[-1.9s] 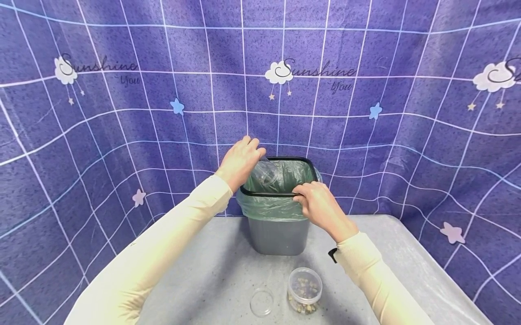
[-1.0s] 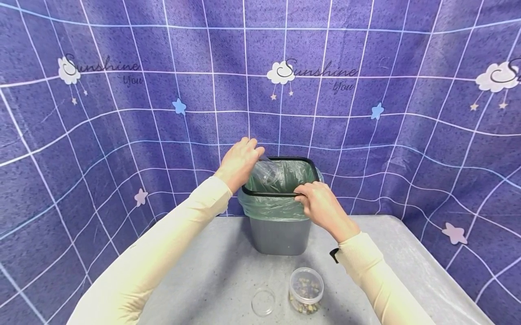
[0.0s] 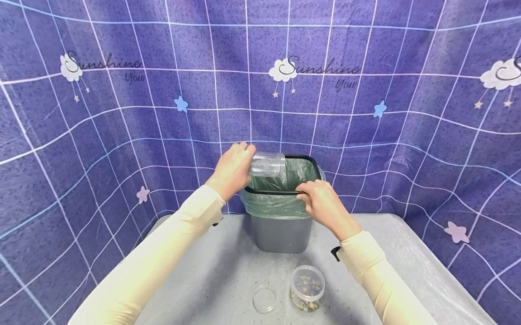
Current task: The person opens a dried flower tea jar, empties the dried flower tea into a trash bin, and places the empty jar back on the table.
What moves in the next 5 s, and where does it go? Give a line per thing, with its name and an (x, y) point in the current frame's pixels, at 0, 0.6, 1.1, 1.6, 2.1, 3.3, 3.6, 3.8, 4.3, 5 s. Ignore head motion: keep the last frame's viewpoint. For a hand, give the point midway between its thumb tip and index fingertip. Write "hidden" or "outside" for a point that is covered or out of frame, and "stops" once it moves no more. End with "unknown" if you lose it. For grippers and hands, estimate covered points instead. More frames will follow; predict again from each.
tall empty clear plastic jar: (266, 165) (268, 165) (263, 164) (251, 175) (240, 195) (242, 244) (241, 257) (240, 262) (236, 274) (233, 280)
left hand: (242, 162) (246, 175) (246, 175) (241, 189) (237, 208) (241, 253) (240, 266) (238, 272) (237, 281) (234, 287)

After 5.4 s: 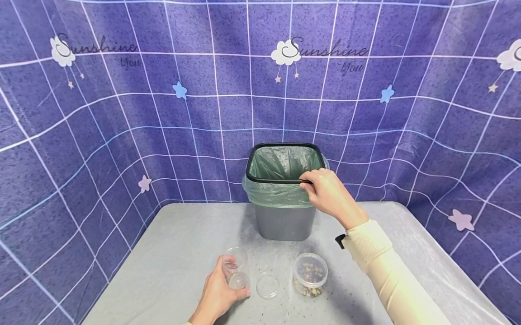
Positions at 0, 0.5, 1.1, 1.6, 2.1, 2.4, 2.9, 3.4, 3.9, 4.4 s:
left hand: (237, 277) (237, 278) (237, 276) (234, 276) (225, 268) (217, 261) (200, 244) (208, 234) (249, 238) (290, 253)
right hand: (295, 185) (295, 185) (296, 183) (298, 180) (303, 181) (307, 184) (315, 198) (324, 210) (330, 209) (338, 205)

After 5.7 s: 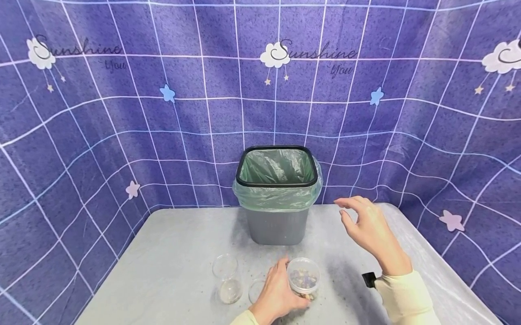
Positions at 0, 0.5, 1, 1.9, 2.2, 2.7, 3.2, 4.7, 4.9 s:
short clear jar of dried flower tea: (303, 282) (303, 281) (303, 279) (295, 249) (291, 239) (288, 231) (288, 232) (289, 236) (289, 237)
translucent screw lid of the short jar: (304, 274) (304, 273) (305, 272) (298, 240) (296, 230) (294, 221) (300, 224) (300, 232) (300, 231)
left hand: (294, 281) (297, 284) (297, 283) (288, 252) (285, 241) (282, 234) (285, 236) (286, 240) (285, 240)
right hand: (335, 206) (333, 207) (333, 207) (335, 206) (330, 209) (322, 212) (313, 212) (291, 225) (291, 226)

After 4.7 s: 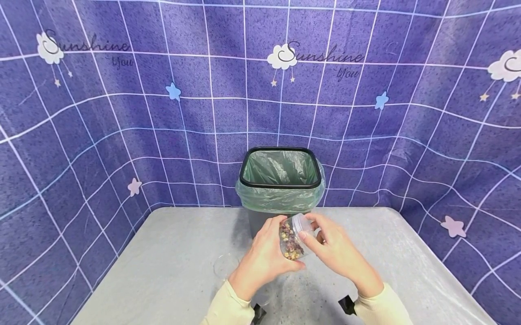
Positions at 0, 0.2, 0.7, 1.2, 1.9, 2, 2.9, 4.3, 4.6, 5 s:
right hand: (296, 226) (295, 227) (293, 228) (293, 230) (296, 233) (297, 233) (299, 239) (298, 224) stops

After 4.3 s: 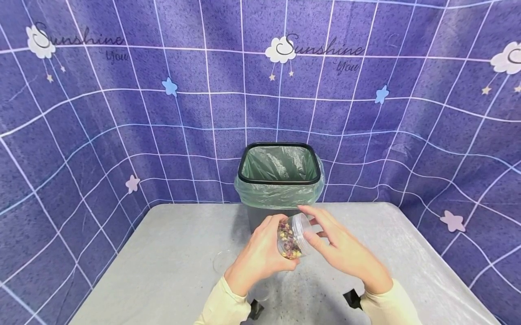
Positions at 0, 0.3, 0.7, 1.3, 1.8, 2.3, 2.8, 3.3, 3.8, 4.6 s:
right hand: (297, 221) (297, 220) (296, 221) (294, 224) (293, 225) (293, 226) (293, 229) (294, 232) (296, 237) (297, 241)

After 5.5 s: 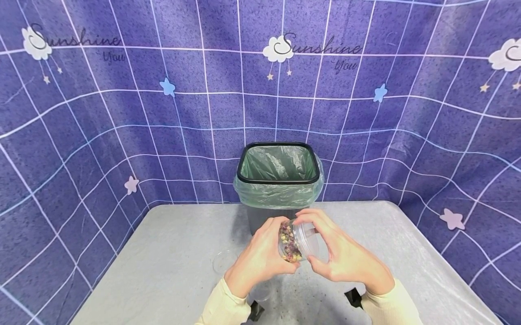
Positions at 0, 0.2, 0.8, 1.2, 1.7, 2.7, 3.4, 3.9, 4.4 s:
right hand: (297, 241) (297, 239) (297, 227) (297, 226) (297, 229) (296, 230) (296, 231) (297, 233) (300, 237)

